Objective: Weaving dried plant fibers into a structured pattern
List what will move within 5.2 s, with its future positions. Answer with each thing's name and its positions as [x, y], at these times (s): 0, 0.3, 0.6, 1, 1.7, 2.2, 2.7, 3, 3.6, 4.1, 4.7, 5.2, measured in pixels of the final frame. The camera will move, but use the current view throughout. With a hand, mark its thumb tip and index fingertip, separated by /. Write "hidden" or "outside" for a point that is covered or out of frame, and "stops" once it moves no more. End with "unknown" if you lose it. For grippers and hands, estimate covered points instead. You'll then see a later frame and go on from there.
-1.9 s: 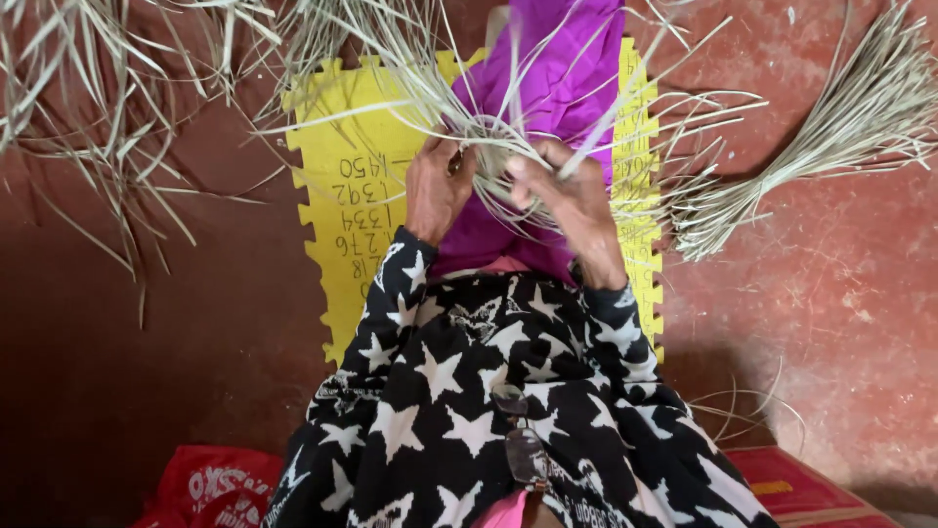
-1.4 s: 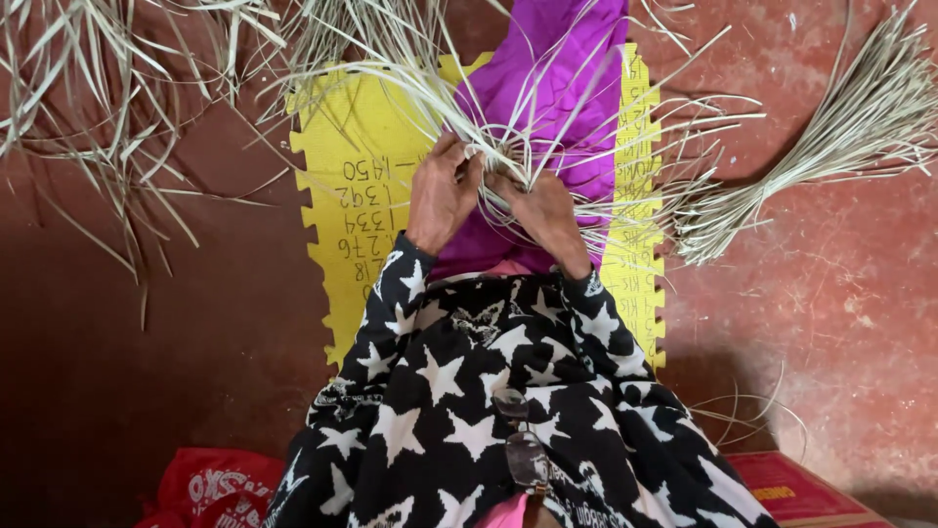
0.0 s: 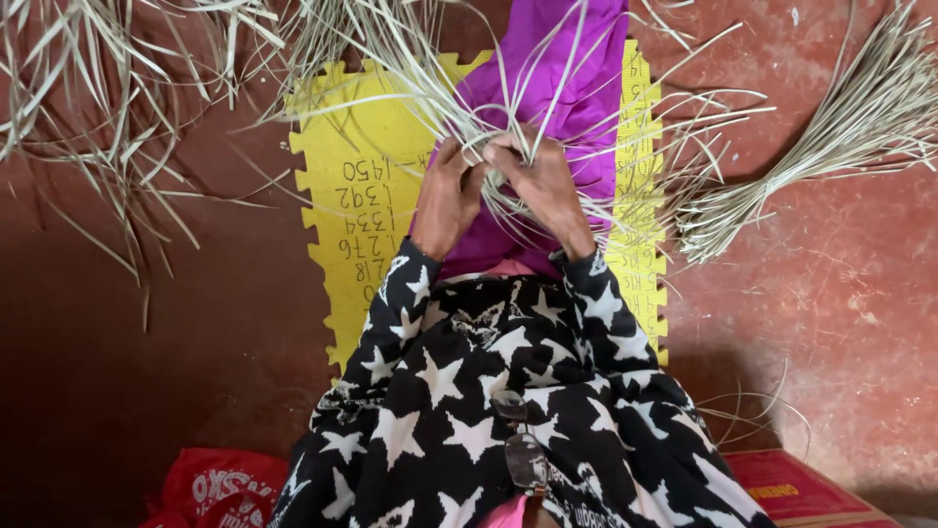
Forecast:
left hand: [486, 166]/[492, 153] [486, 165]/[491, 151] [482, 169]/[489, 154] [473, 168]/[473, 166] [476, 159]/[484, 154] [478, 167]/[476, 163] [485, 166]/[488, 159] [486, 160]/[477, 148] [489, 163]/[487, 157] [475, 155]/[470, 163] stops
right hand: [489, 154]/[485, 150] [472, 156]/[468, 143] [480, 160]/[479, 148] [504, 166]/[498, 172] [496, 186]/[498, 187] [495, 176]/[489, 179] [482, 162]/[480, 156] [485, 157]/[483, 137] [477, 142]/[486, 129] [509, 166]/[505, 163] [502, 191]/[503, 204] [499, 180]/[488, 167]

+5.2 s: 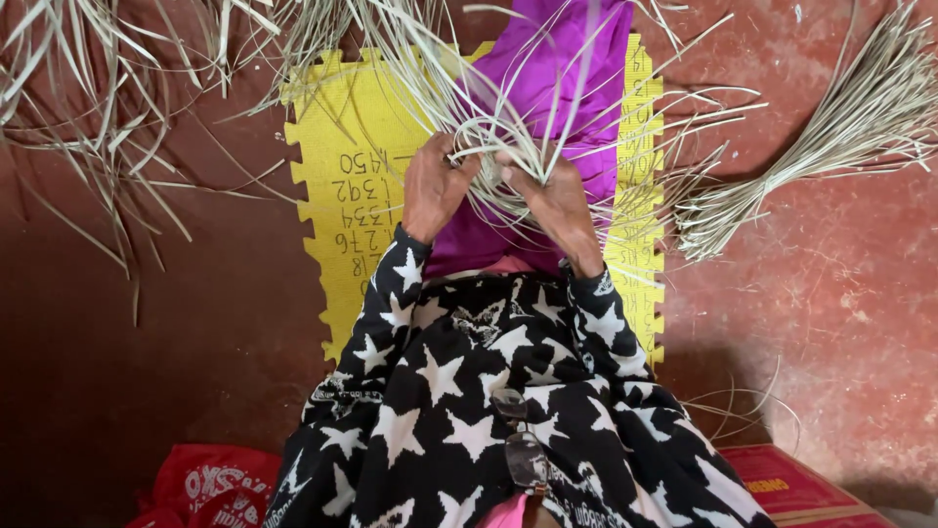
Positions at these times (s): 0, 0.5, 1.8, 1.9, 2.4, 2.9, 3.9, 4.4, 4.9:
left hand: [480, 158]/[477, 153] [482, 160]/[478, 154] [488, 160]/[479, 154] [486, 159]/[477, 154] [488, 155]/[479, 134] [483, 145]/[480, 156] [488, 164]/[482, 156] [485, 168]/[481, 162] [482, 160]/[479, 165]
right hand: [503, 178]/[492, 164] [504, 185]/[503, 182] [487, 147]/[500, 129] [488, 148]/[503, 129] [474, 139]/[480, 116] [504, 169]/[495, 165] [494, 175]/[493, 164] [500, 161]/[498, 152] [499, 154]/[494, 142]

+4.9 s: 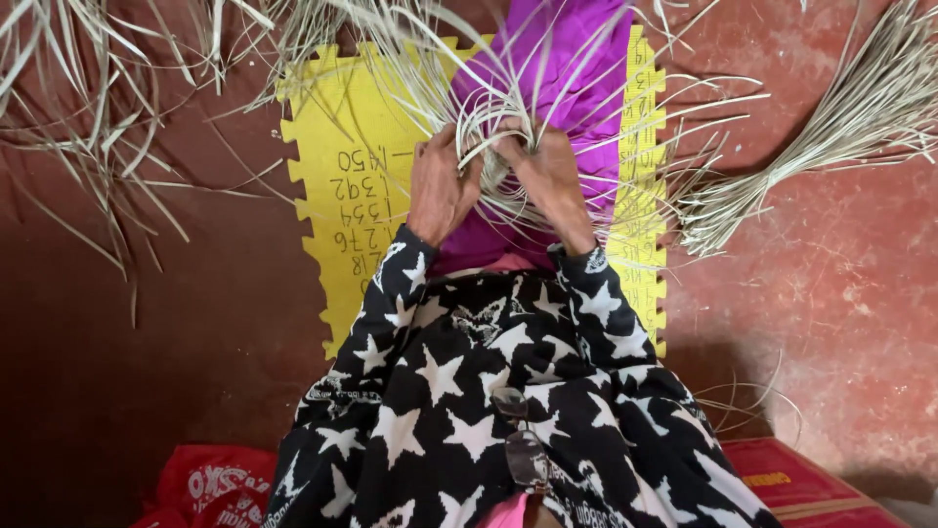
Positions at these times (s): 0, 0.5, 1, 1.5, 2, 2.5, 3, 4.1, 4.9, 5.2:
round woven fiber piece with long loose strands: [494, 150] [491, 150] [492, 155] [484, 159] [478, 160] [477, 162] [477, 167] [478, 163] [477, 156] [473, 154]
left hand: [480, 158]/[477, 163] [480, 147]/[476, 155] [482, 151]/[472, 151] [484, 150]/[473, 150] [483, 143]/[469, 139] [431, 76]/[437, 75] [340, 27]/[350, 8] [450, 164]/[457, 166] [491, 147]/[483, 143] [490, 152]/[488, 143]
right hand: [497, 152]/[493, 140] [495, 151]/[495, 138] [499, 163]/[511, 145] [499, 230]/[499, 205] [465, 206]/[483, 171] [488, 209]/[482, 168] [493, 219]/[482, 167] [491, 223]/[484, 166] [469, 222]/[486, 166] [484, 140]/[480, 106]

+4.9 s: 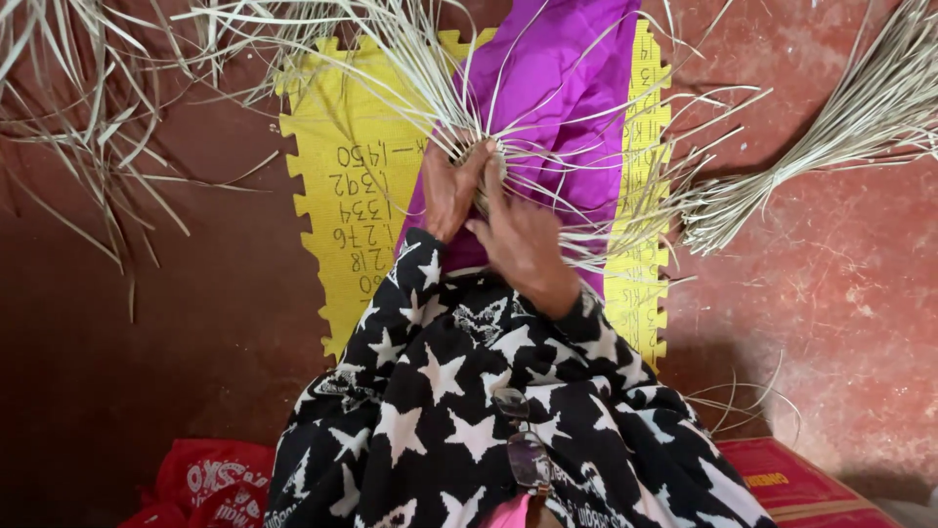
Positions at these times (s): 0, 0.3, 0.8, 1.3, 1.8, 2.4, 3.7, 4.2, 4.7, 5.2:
round woven fiber piece with long loose strands: [481, 155] [476, 153] [490, 146] [489, 147] [487, 153] [488, 159] [500, 171] stops
tied bundle of dried fibers: [816, 142] [816, 142] [816, 142] [816, 142] [816, 142] [826, 150] hidden outside [625, 6] [625, 6]
left hand: [494, 146]/[486, 142] [494, 151]/[491, 143] [500, 131]/[499, 128] [511, 128]/[501, 122] [509, 130]/[497, 120] [612, 148]/[593, 65] [581, 236]/[624, 219] [603, 269]/[628, 221] [613, 221]/[614, 218] [569, 50]/[582, 52]
right hand: [472, 223]/[490, 166] [488, 139]/[484, 104] [531, 157]/[544, 182] [531, 139]/[551, 121] [641, 170]/[689, 154] [735, 190]/[760, 209] unknown

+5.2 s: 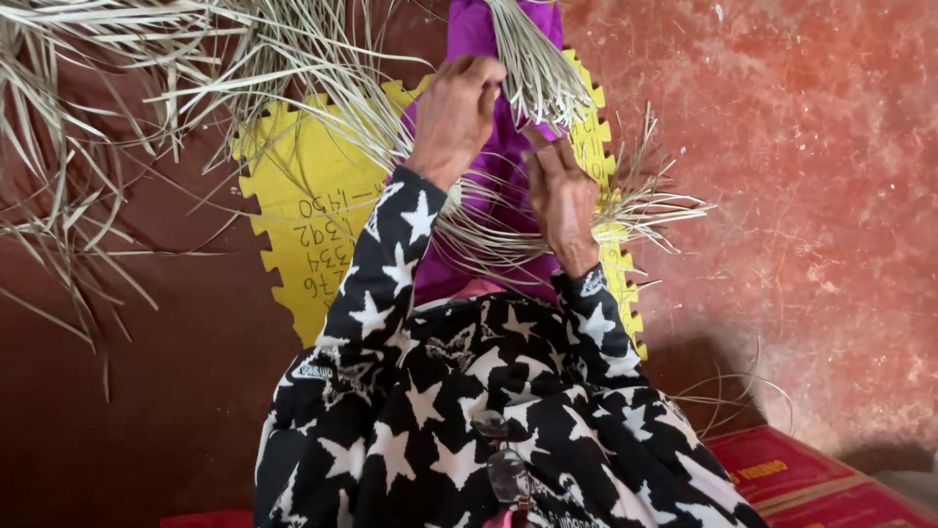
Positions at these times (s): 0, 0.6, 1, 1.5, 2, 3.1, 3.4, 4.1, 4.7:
round woven fiber piece with long loose strands: [446, 198] [446, 198] [446, 198] [446, 198] [446, 198] [430, 190] [427, 193] stops
tied bundle of dried fibers: [525, 44] [525, 44] [528, 43] [526, 41] [525, 41] [532, 74] stops
single dried fiber strand: hidden hidden hidden [571, 144] hidden [368, 191] [272, 241] [265, 201] hidden
left hand: [488, 85]/[499, 85] [515, 108]/[549, 57] [526, 116]/[537, 70] [525, 121]/[537, 65] [533, 112]/[526, 28] [317, 179]/[319, 167] [404, 191]/[404, 190] [401, 185]/[405, 184] [387, 189]/[393, 202]
right hand: [531, 151]/[526, 130] [532, 131]/[532, 133] [538, 145]/[529, 136] [629, 162]/[627, 153] unknown

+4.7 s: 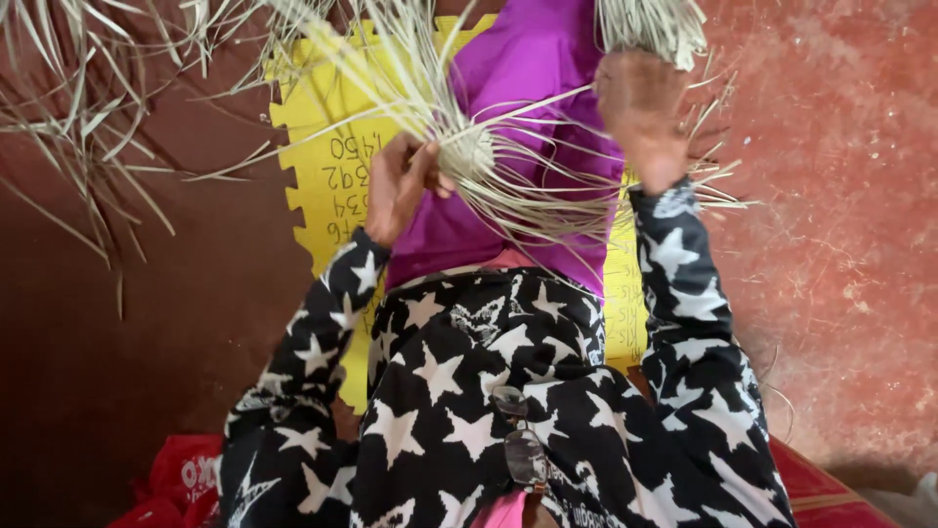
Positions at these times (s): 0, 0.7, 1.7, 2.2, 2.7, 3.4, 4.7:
round woven fiber piece with long loose strands: [469, 151] [483, 154] [492, 162] [490, 161] [488, 161] [479, 161] [482, 167]
tied bundle of dried fibers: [649, 18] [691, 6] stops
left hand: [434, 142]/[438, 157] [453, 154]/[451, 165] [469, 162]/[469, 164] [463, 161]/[467, 162] [457, 157]/[454, 168] [460, 165]/[467, 166] [458, 150]/[464, 149]
right hand: [604, 73]/[599, 87] [614, 39]/[615, 30] [509, 170]/[482, 145] [483, 190]/[465, 178] [653, 130]/[597, 131] [455, 154]/[461, 149] [474, 172]/[468, 169]

